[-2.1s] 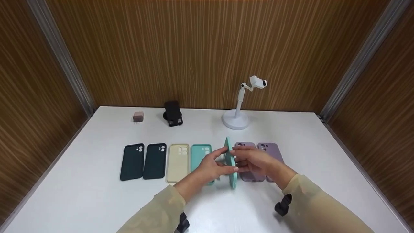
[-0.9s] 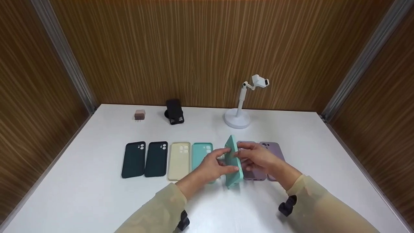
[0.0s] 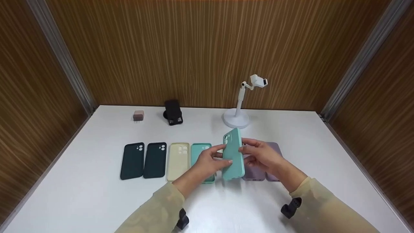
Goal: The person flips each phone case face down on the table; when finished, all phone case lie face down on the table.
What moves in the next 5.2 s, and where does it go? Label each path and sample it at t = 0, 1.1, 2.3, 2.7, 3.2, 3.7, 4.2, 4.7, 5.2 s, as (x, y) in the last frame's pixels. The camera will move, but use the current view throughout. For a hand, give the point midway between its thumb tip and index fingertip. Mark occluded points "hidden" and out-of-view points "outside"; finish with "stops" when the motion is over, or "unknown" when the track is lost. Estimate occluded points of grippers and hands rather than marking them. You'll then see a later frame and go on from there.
mint green phone case: (233, 154) (229, 157) (227, 159) (227, 159) (227, 160) stops
left hand: (232, 151) (224, 150) (223, 150) (223, 150) (222, 152) (222, 152) (222, 153) (222, 151) (205, 145)
right hand: (243, 144) (242, 147) (241, 149) (240, 149) (240, 150) (239, 151) (239, 152) (239, 153) (229, 151)

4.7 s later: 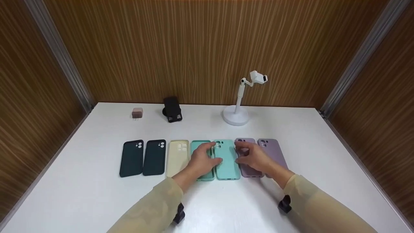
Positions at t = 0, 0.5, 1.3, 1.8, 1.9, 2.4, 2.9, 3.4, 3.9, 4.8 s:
left hand: (222, 148) (204, 142) (198, 149) (199, 151) (199, 151) (197, 151) (197, 152) (196, 149) (197, 146) (200, 145)
right hand: (239, 149) (229, 148) (214, 153) stops

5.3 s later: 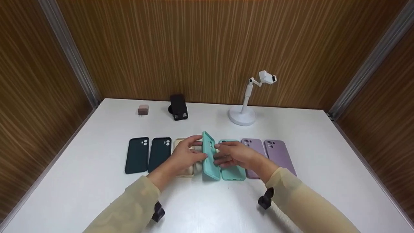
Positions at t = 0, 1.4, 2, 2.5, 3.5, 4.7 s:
left hand: (208, 144) (222, 150) (222, 150) (220, 149) (209, 144) (205, 144)

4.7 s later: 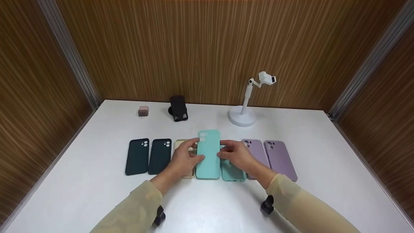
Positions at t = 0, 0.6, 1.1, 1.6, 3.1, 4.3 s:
left hand: (205, 145) (205, 145) (206, 147) (205, 148) (185, 141) (182, 149)
right hand: (221, 146) (222, 145) (222, 146) (221, 148) (206, 143) (194, 152)

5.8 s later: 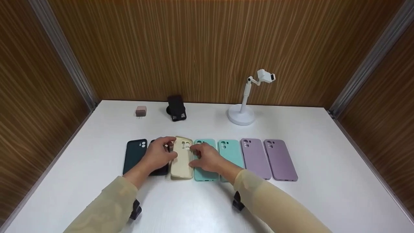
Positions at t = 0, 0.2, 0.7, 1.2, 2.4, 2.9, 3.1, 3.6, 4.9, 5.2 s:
left hand: (178, 144) (179, 144) (180, 142) (182, 141) (194, 148) (189, 147) (186, 145) (181, 141) (178, 141) (178, 143)
right hand: (193, 154) (192, 154) (192, 152) (192, 144) (193, 146) (195, 143) (196, 142) (195, 143) stops

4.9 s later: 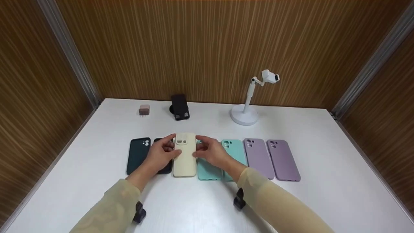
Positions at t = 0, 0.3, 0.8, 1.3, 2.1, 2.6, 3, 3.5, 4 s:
left hand: (182, 140) (182, 142) (182, 142) (182, 143) (182, 144) (169, 138) (160, 141) stops
right hand: (198, 143) (198, 145) (198, 146) (198, 146) (198, 147) (195, 142) (179, 141) (175, 145) (174, 151)

